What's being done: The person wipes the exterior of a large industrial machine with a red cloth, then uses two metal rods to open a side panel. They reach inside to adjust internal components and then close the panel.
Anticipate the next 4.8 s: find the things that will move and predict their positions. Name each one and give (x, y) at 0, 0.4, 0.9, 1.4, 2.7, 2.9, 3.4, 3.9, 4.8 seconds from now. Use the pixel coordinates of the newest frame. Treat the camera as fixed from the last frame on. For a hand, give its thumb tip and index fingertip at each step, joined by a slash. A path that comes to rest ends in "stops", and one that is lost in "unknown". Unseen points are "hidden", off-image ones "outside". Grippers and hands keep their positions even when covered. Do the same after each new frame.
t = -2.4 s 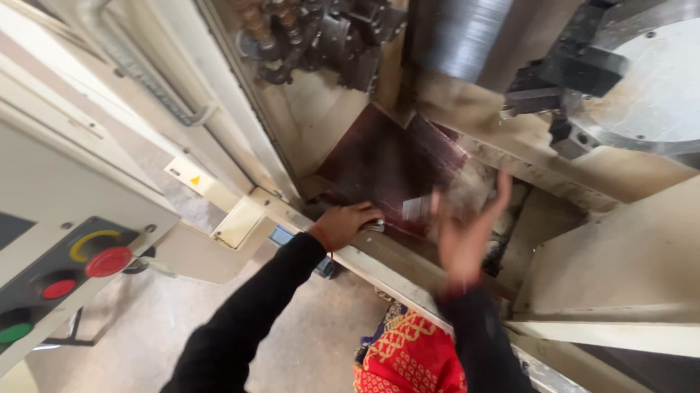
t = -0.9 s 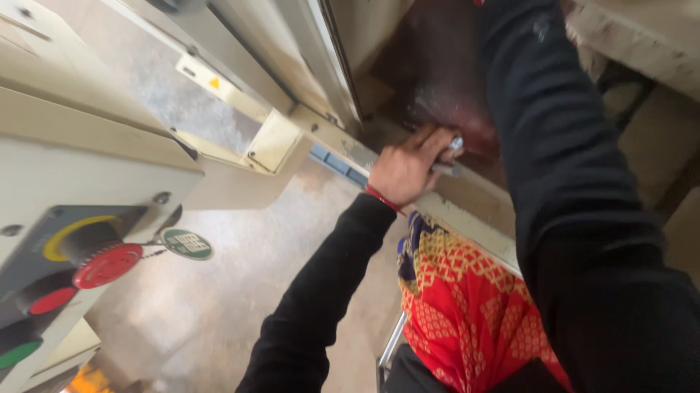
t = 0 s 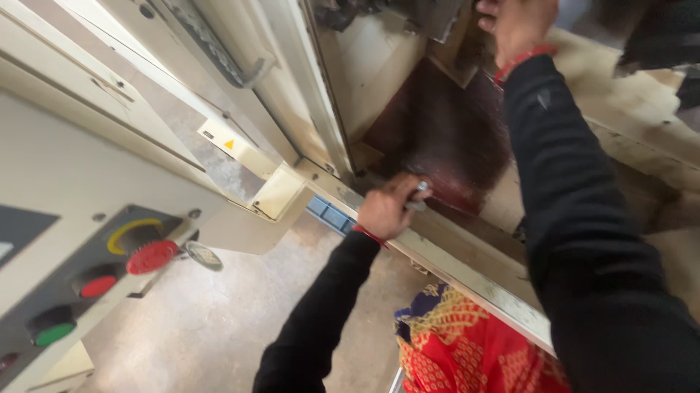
machined steel rod: (419, 196) (416, 192) outside outside outside outside outside outside outside
unmachined steel rod: hidden (468, 241) outside outside hidden hidden hidden hidden outside
left hand: (412, 208)/(421, 180) (437, 194)/(438, 189) outside outside outside outside outside outside outside
right hand: outside (465, 235)/(477, 203) outside outside outside outside unknown

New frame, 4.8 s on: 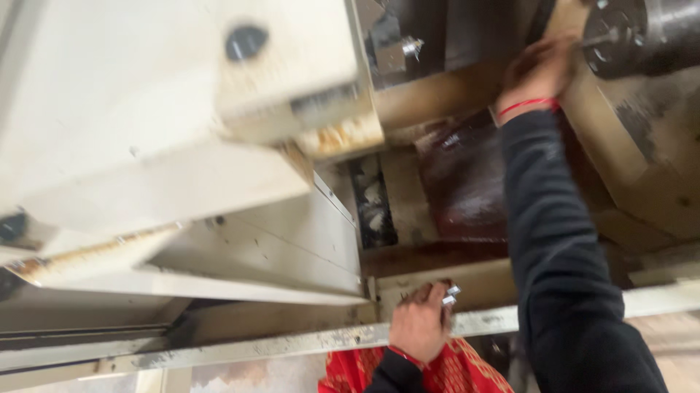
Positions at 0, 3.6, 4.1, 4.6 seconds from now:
machined steel rod: (447, 301) outside outside (196, 300)
machined steel rod: (452, 291) outside outside (162, 332)
cream sliding machine door with windows: hidden outside outside (60, 302)
left hand: (444, 304)/(441, 290) outside (11, 327)/outside (211, 308)/(228, 274)

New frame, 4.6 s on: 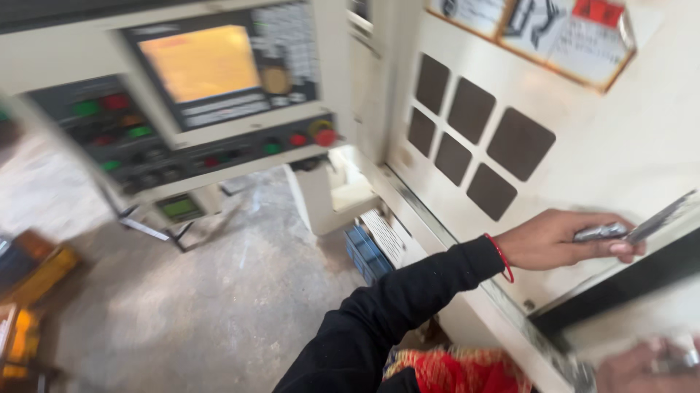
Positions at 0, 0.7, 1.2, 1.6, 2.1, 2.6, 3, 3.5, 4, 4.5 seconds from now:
machined steel rod: (596, 234) (526, 273) outside outside outside outside outside outside outside outside
machined steel rod: (602, 229) (535, 267) outside outside outside outside outside outside outside outside
cream sliding machine door with windows: (536, 153) (556, 185) (564, 250) hidden hidden hidden hidden hidden hidden hidden
cream sliding machine door with windows: hidden outside (664, 369) stops
left hand: (619, 250)/(631, 247) (557, 299)/(563, 279) (533, 388)/outside outside outside outside outside outside outside outside
right hand: (656, 336)/(698, 349) (575, 334)/(601, 326) outside outside outside outside outside outside outside outside

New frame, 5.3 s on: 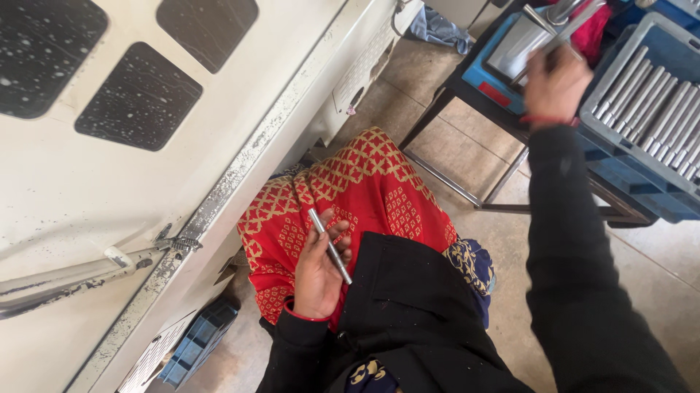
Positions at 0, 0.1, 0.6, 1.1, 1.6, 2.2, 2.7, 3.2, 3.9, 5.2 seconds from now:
machined steel rod: (330, 246) (337, 233) (368, 211) (559, 59) (566, 49) (568, 35) (578, 27) (453, 167) (590, 172) (419, 206)
machined steel rod: (560, 40) (504, 82) (420, 189) (332, 230) (327, 234) (325, 233) (328, 230) (446, 163) (582, 168) (399, 209)
small metal gauge block: (546, 97) (546, 97) (546, 97) hidden hidden hidden hidden hidden (559, 93) (393, 212)
left hand: (322, 232)/(328, 212) (330, 220)/(336, 202) (360, 197)/(373, 183) (320, 216)/(329, 205) (314, 219)/(323, 208) (313, 219)/(322, 208) (316, 213)/(328, 203) (456, 169)/(466, 158) (519, 122)/(522, 113) (380, 188)/(395, 195)
right hand: (524, 58)/(526, 58) (466, 112)/(466, 110) (416, 182)/(420, 175) (540, 77)/(550, 68) (536, 73)/(549, 65) (545, 58)/(557, 44) (551, 41)/(557, 38) (452, 188)/(448, 183) (574, 179)/(564, 179) (414, 224)/(411, 211)

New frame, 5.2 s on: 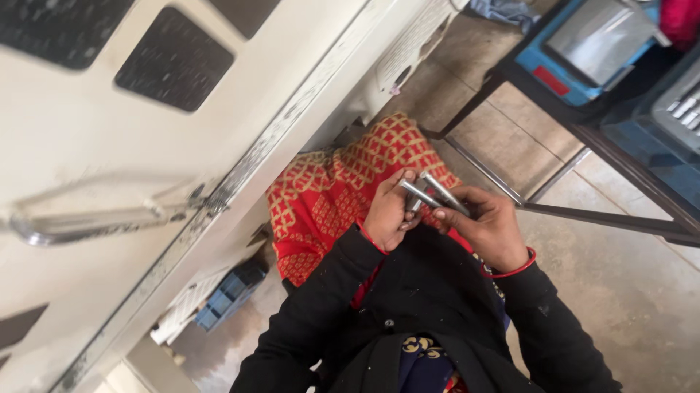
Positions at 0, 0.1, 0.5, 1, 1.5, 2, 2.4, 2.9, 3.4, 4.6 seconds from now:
machined steel rod: (446, 195) (440, 194) (425, 199) (414, 205) (415, 187) (411, 201) (434, 219) (421, 204) (414, 214) (447, 226)
machined steel rod: (424, 196) (419, 200) (404, 211) (394, 211) (410, 188) (387, 213) (396, 221) (388, 212) (404, 217) (426, 231)
small metal gauge block: (416, 199) (411, 204) (403, 205) (392, 216) (381, 205) (385, 216) (390, 204) (382, 212) (376, 206) (403, 203)
left hand: (409, 172)/(424, 182) (407, 174)/(421, 184) (393, 180)/(408, 193) (385, 185)/(403, 197) (372, 187)/(388, 193) (378, 187)/(396, 200) (377, 179)/(394, 192) (376, 182)/(393, 198) (367, 180)/(383, 191) (400, 174)/(408, 190)
right hand: (439, 213)/(438, 200) (431, 215)/(430, 205) (404, 221)/(413, 216) (408, 218)/(406, 213) (409, 208)/(410, 185) (406, 219)/(405, 214) (404, 234)/(412, 227) (403, 219)/(405, 216) (409, 229)/(416, 214) (416, 226)/(432, 223)

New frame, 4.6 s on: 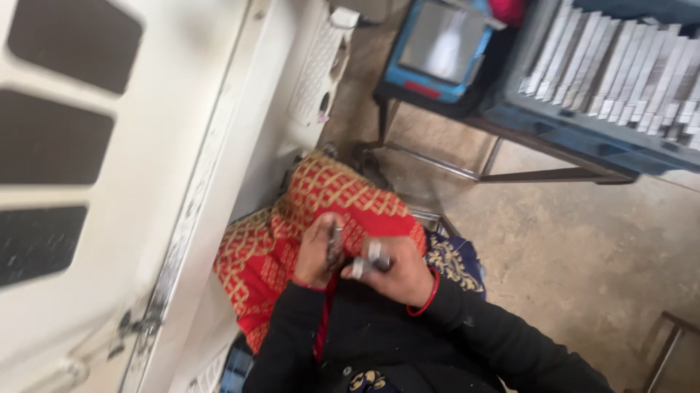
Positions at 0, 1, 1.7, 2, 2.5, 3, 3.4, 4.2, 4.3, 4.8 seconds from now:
machined steel rod: (378, 254) outside outside hidden hidden hidden hidden hidden hidden hidden
machined steel rod: (361, 266) outside outside hidden hidden hidden hidden hidden hidden hidden
small metal gauge block: (334, 246) (294, 248) (307, 247) (323, 237) (405, 184) (476, 72) stops
left hand: (328, 215)/(341, 226) (282, 235)/(296, 235) (292, 234)/(306, 233) (308, 224)/(321, 223) (308, 269)/(310, 246) (277, 290)/(285, 274) (277, 285)/(286, 270) (297, 277)/(302, 262) (298, 278)/(302, 263) (296, 287)/(298, 271)
right hand: (349, 267)/(364, 256) outside outside (487, 107)/(458, 108) (422, 175)/(410, 179) (474, 96)/(486, 78) (522, 77)/(523, 78) (580, 21)/(608, 2) (587, 16)/(595, 9) (613, 18)/(609, 19)

